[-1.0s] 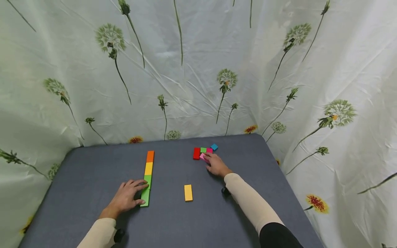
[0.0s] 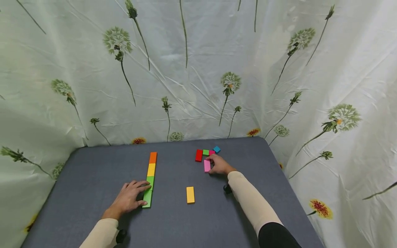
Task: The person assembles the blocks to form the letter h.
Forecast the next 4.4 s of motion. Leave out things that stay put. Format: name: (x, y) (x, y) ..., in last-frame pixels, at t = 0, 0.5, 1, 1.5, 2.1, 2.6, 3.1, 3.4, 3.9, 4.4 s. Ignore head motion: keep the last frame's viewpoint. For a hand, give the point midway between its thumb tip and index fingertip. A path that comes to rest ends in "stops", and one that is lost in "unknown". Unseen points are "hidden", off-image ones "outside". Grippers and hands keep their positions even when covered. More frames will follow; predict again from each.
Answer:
light pink rectangular block: (207, 166) (204, 169) (195, 174) (191, 177) (190, 179) stops
right hand: (205, 167) (201, 170) (193, 176) (188, 179) (187, 181) (186, 181) (186, 181) (186, 181) (192, 169) (194, 156)

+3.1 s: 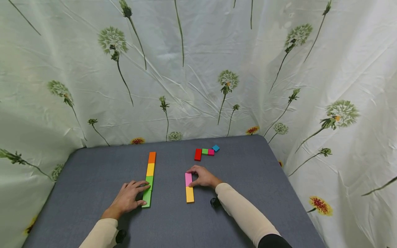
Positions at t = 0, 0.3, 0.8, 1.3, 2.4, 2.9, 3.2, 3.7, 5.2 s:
red rectangular block: (198, 154) (198, 154) (198, 154) (198, 155) (198, 161) (198, 161) (198, 161) (194, 160) (164, 166)
right hand: (185, 181) (185, 180) (191, 168) (193, 155) (193, 162) (194, 162) (193, 163) (189, 162) (161, 167)

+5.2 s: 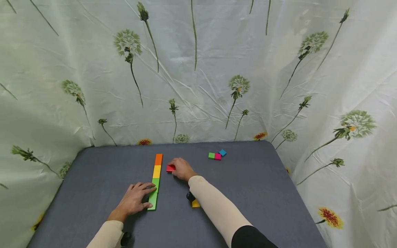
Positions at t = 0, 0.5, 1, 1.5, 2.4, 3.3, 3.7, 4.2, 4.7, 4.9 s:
red rectangular block: (171, 169) (167, 173) stops
small green square block: (212, 156) (212, 156) (212, 156) (212, 156) (212, 156) (211, 156) (211, 157) (206, 157) (200, 162) (196, 164)
right hand: (168, 170) (164, 174) (162, 176) (162, 176) (195, 161) (209, 158) (209, 158) (204, 158) (197, 163) (194, 166)

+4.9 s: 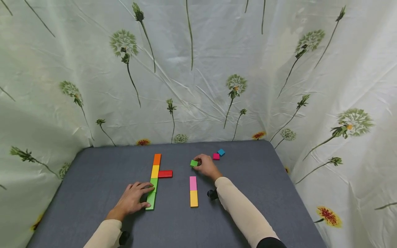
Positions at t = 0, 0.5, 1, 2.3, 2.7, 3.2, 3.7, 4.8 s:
small green square block: (194, 163) (184, 170) (177, 173) stops
right hand: (192, 165) (181, 172) (175, 175) (172, 176) (172, 176) (193, 163) (212, 159) (213, 163)

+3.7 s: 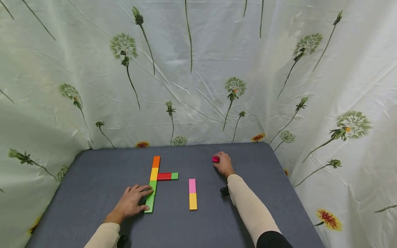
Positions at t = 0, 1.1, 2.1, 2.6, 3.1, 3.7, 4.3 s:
small magenta square block: (216, 159) (214, 163) (200, 169) (189, 172) (184, 176) stops
right hand: (212, 161) (212, 165) (198, 171) (186, 175) (181, 177) stops

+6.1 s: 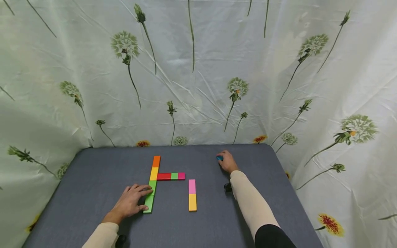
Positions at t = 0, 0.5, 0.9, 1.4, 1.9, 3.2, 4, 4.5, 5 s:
small blue square block: (220, 158) (215, 163) (203, 169) (195, 173) (190, 174) stops
right hand: (216, 159) (211, 165) (199, 170) (190, 174) (185, 176) (185, 176) (186, 175) (189, 195) (187, 202)

